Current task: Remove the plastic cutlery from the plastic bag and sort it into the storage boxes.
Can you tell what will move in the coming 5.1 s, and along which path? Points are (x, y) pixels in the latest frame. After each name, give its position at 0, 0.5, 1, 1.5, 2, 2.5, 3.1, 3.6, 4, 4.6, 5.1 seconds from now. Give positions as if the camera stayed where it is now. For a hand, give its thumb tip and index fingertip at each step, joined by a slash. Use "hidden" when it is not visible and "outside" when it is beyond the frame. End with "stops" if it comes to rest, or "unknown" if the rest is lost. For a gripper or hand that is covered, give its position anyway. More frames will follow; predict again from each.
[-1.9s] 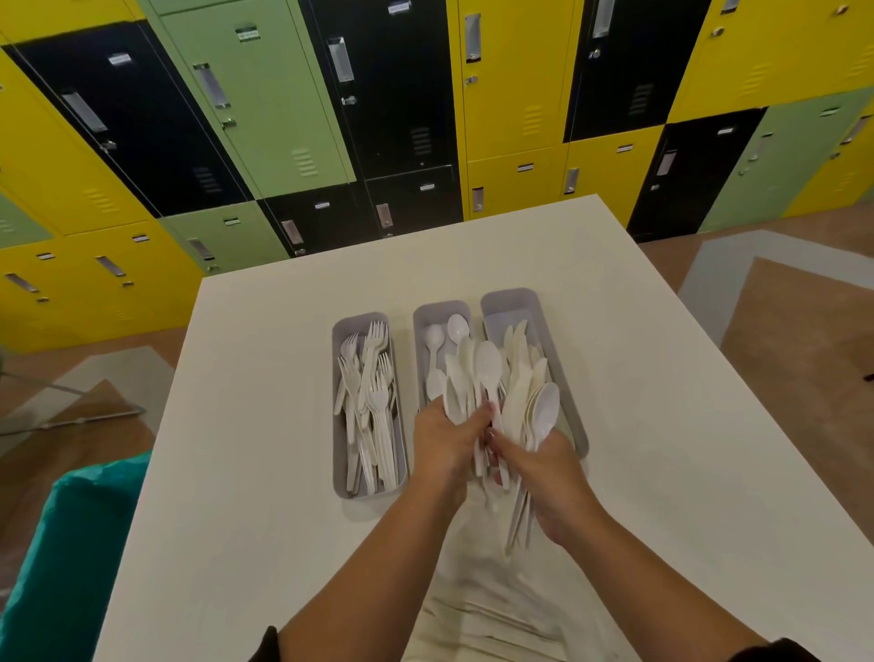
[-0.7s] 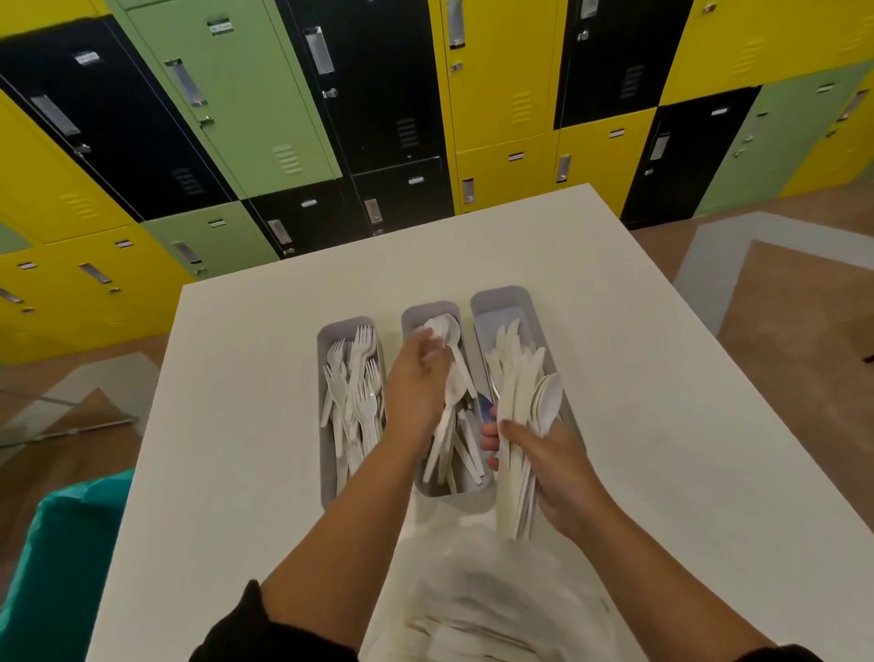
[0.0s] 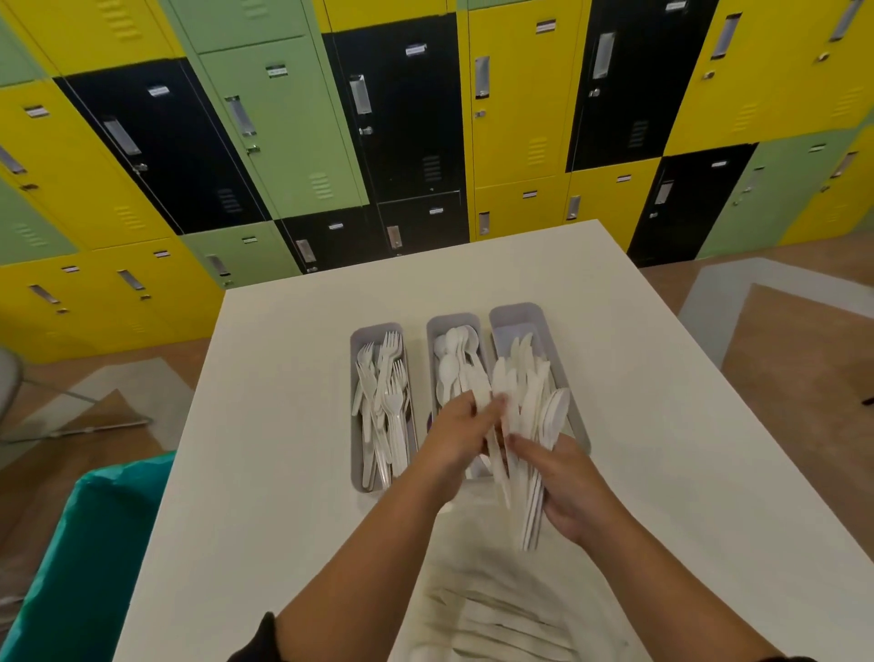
translucent white plastic bag: (512, 594) (512, 594) (512, 594) (512, 594) (512, 594) (512, 594) (491, 612) (494, 634) (484, 627) (490, 607) (485, 611)
bunch of white plastic knives and spoons: (533, 450) (576, 455) (593, 448) (601, 459) (553, 435) (463, 390) hidden hidden hidden hidden hidden
small bunch of cream plastic knives: (492, 423) (528, 406) (520, 389) (533, 395) (539, 387) stops
left hand: (506, 397)/(516, 407) (547, 396)/(560, 400) (524, 356)/(529, 361) (525, 355)/(526, 360) (559, 402)/(556, 402) (443, 379)/(454, 376) (459, 485)/(458, 489) (417, 611)/(445, 586) (400, 597)/(426, 566) outside/(438, 565) outside/(429, 567)
right hand: (505, 433)/(492, 413) (549, 440)/(529, 422) (553, 426)/(534, 421) (566, 428)/(549, 426) (546, 410)/(531, 402) (462, 381)/(466, 366) (466, 530)/(466, 534) (486, 631)/(473, 560) outside/(459, 612) outside/(449, 611) outside/(449, 600)

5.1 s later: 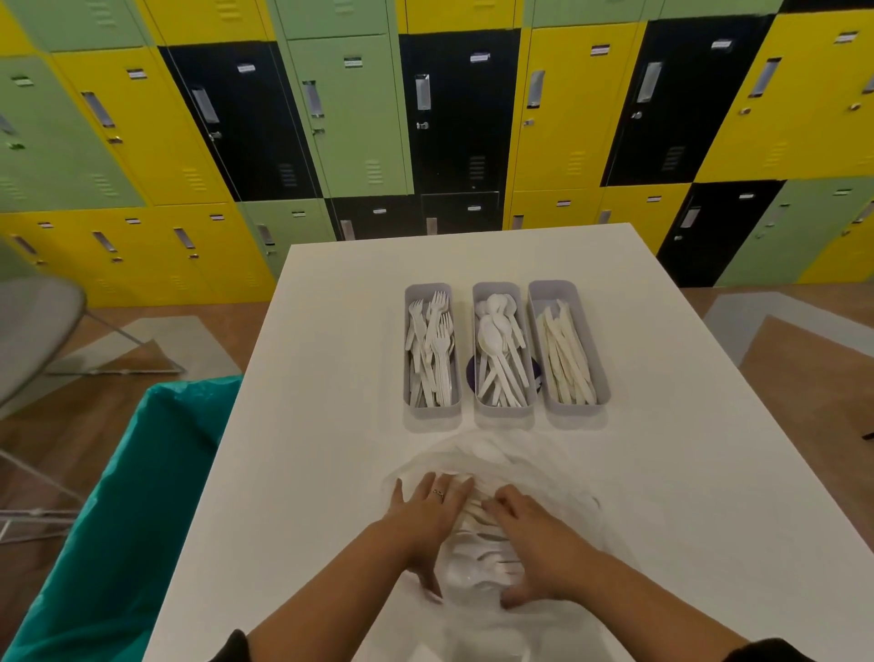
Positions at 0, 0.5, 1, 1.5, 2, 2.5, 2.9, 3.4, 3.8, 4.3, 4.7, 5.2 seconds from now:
translucent white plastic bag: (494, 546) (490, 543) (485, 543) (487, 547) (512, 533) stops
bunch of white plastic forks and spoons: (481, 553) (478, 535) (501, 509) (548, 501) (554, 439) (557, 430) (593, 407) (625, 393) (582, 386) (560, 392) (543, 380) (518, 371)
left hand: (443, 594)/(465, 471) (433, 583)/(450, 486) (401, 542)/(425, 468) (419, 519)/(442, 495) (518, 374)/(526, 403) (532, 360)/(542, 375) (546, 341)/(547, 361) (554, 303)/(546, 320) (545, 318)/(545, 332) (534, 316)/(521, 318) (555, 392)/(546, 383) (516, 373)/(520, 372)
right hand: (493, 590)/(480, 499) (484, 543)/(459, 524) (501, 519)/(493, 481) (515, 509)/(520, 516) (513, 417)/(507, 424) (520, 409)/(515, 405) (567, 379)/(557, 376) (598, 368)/(589, 377) (553, 368)/(550, 374) (554, 368)/(537, 361) (541, 363)/(525, 359) (525, 358)/(514, 358)

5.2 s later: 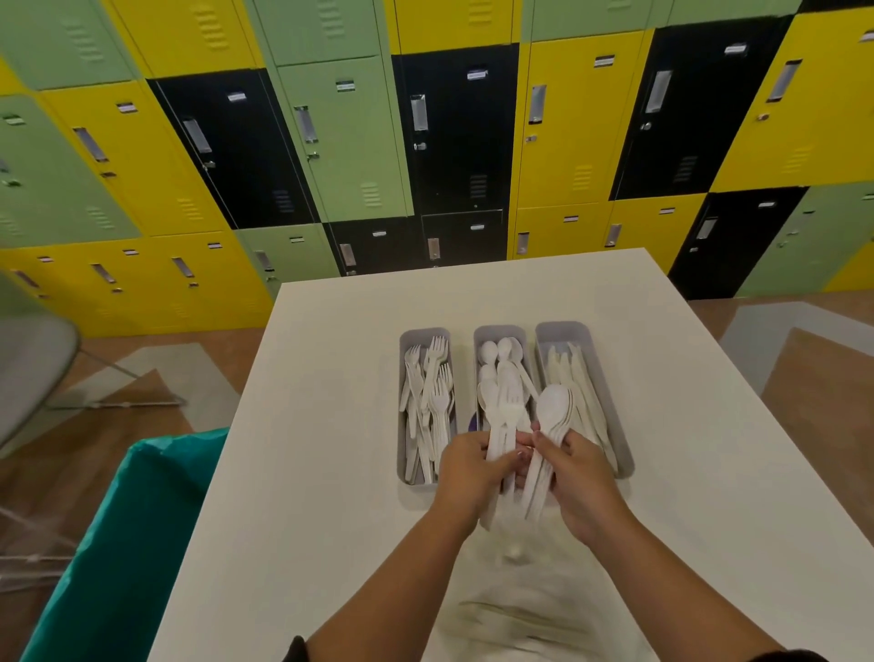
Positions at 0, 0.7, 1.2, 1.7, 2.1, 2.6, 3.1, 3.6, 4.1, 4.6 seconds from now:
translucent white plastic bag: (533, 601) (533, 601) (533, 601) (533, 601) (533, 601) (507, 580) (497, 577) (497, 584) (487, 582) (489, 577)
bunch of white plastic forks and spoons: (526, 444) (462, 424) (454, 423) (443, 422) (432, 420) stops
bunch of mixed white plastic cutlery: hidden hidden hidden hidden hidden hidden (492, 589) (493, 602) (489, 594) (540, 529)
left hand: (524, 450)/(528, 449) (475, 423)/(479, 432) (451, 418)/(459, 440) (433, 416)/(425, 395) (493, 614)/(490, 623) (477, 602)/(490, 550) outside/(478, 539) outside/(475, 527) (469, 644)/(457, 513) (483, 568)/(468, 522)
right hand: (533, 431)/(521, 429) (524, 410)/(525, 392) (462, 431)/(456, 405) (449, 425)/(437, 402) (476, 455)/(460, 443) (477, 577)/(468, 581) (490, 660)/(504, 543) (505, 607)/(505, 546) (509, 605)/(496, 573) (511, 576)/(503, 534)

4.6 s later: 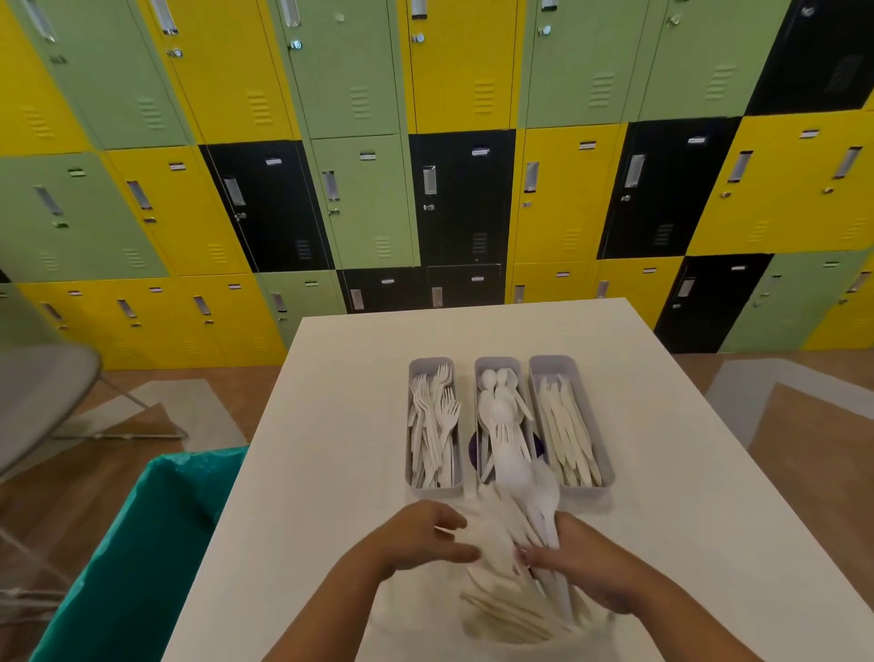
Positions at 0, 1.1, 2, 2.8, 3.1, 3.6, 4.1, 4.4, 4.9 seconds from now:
translucent white plastic bag: (485, 594) (550, 562) stops
bunch of mixed white plastic cutlery: (530, 512) (589, 444) (594, 418) (605, 410) (605, 417) (614, 422) (578, 422) (572, 428) (543, 421)
left hand: (481, 549)/(468, 518) (569, 460)/(585, 476) (577, 413)/(576, 411) (589, 391)/(586, 387) (586, 399)/(595, 410) (580, 380)/(567, 379) (562, 398)/(580, 410) (497, 402)/(516, 407) (539, 382)/(533, 391)
right hand: (505, 549)/(499, 519) (577, 449)/(574, 433) (590, 405)/(582, 404) (591, 398)/(571, 393) (593, 412)/(576, 400) (605, 410)/(587, 404) (573, 408)/(555, 407) (563, 418)/(551, 418) (528, 414)/(513, 424)

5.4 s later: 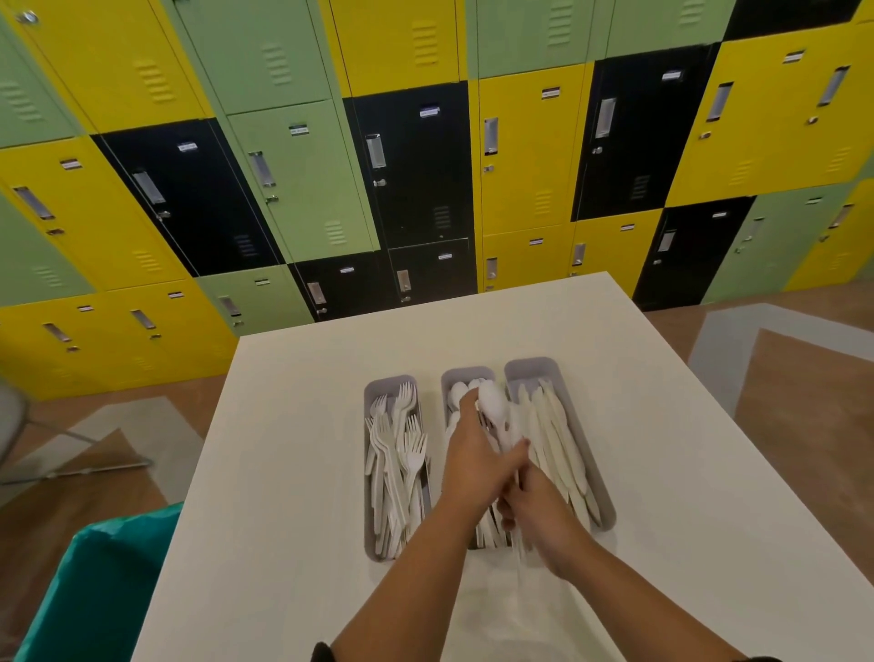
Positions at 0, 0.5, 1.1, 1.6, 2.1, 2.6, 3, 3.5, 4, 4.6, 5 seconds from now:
translucent white plastic bag: (519, 617) (519, 617) (519, 617) (519, 617) (519, 617) (504, 636) (498, 631) (508, 638) (514, 638) (505, 641) (497, 643)
bunch of mixed white plastic cutlery: (511, 450) (537, 465) (527, 471) (429, 474) (396, 468) stops
left hand: (527, 434)/(484, 383) (450, 387)/(453, 386) (516, 439)/(513, 430) (412, 479)/(432, 477) (378, 489)/(371, 457) (443, 593)/(436, 603) outside/(477, 655) outside/(450, 637) outside/(446, 639) outside/(431, 627) outside/(426, 602)
right hand: (492, 470)/(479, 466) (532, 456)/(514, 473) (528, 449)/(506, 443) (428, 460)/(428, 423) (394, 479)/(392, 450) (451, 597)/(444, 585) outside outside/(498, 641) outside/(522, 621) outside/(494, 598) outside/(472, 608)

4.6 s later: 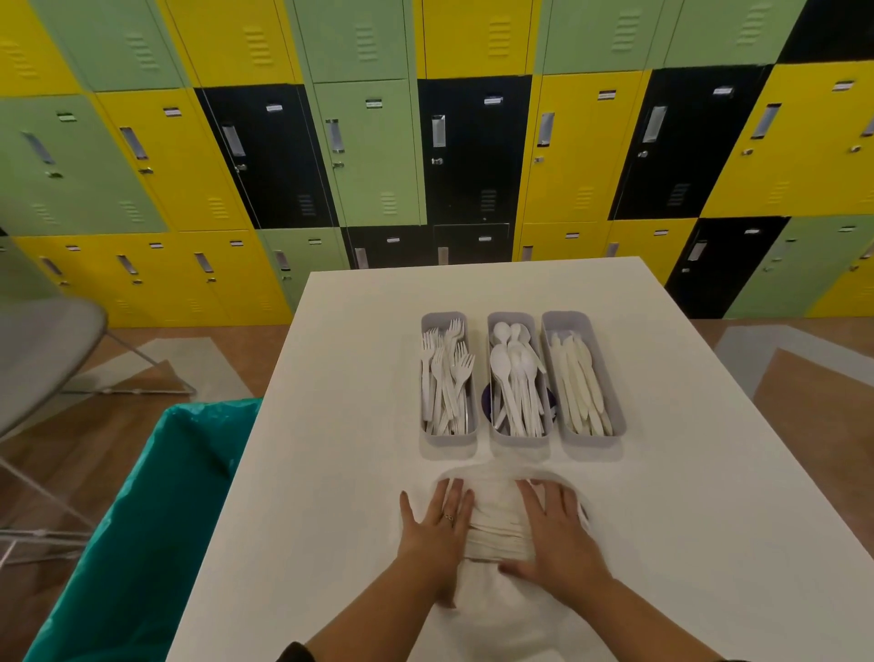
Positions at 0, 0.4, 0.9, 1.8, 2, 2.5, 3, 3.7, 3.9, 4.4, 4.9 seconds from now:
translucent white plastic bag: (505, 566) (498, 564) (490, 567) (489, 564) (558, 527) stops
bunch of cream plastic knives with a spoon: (496, 532) (498, 521) (488, 538) (512, 531) (565, 466) (640, 451) (616, 400) (596, 369) (591, 368) (584, 359) (584, 359)
left hand: (452, 598)/(468, 486) (487, 576)/(466, 470) (465, 565)/(457, 468) (457, 566)/(455, 475) (454, 565)/(457, 471) (497, 521)/(463, 485) (620, 431)/(612, 418) (586, 383)/(597, 380) (585, 378)/(590, 369) (593, 391)/(597, 405) (531, 397)/(528, 383)
right hand: (492, 556)/(521, 469) (497, 540)/(503, 476) (518, 567)/(491, 527) (518, 575)/(504, 531) (545, 472)/(537, 471) (626, 426)/(627, 426) (592, 388)/(579, 392) (608, 366)/(588, 365) (606, 355)/(585, 360) (579, 353)/(568, 361) (528, 369)/(533, 375)

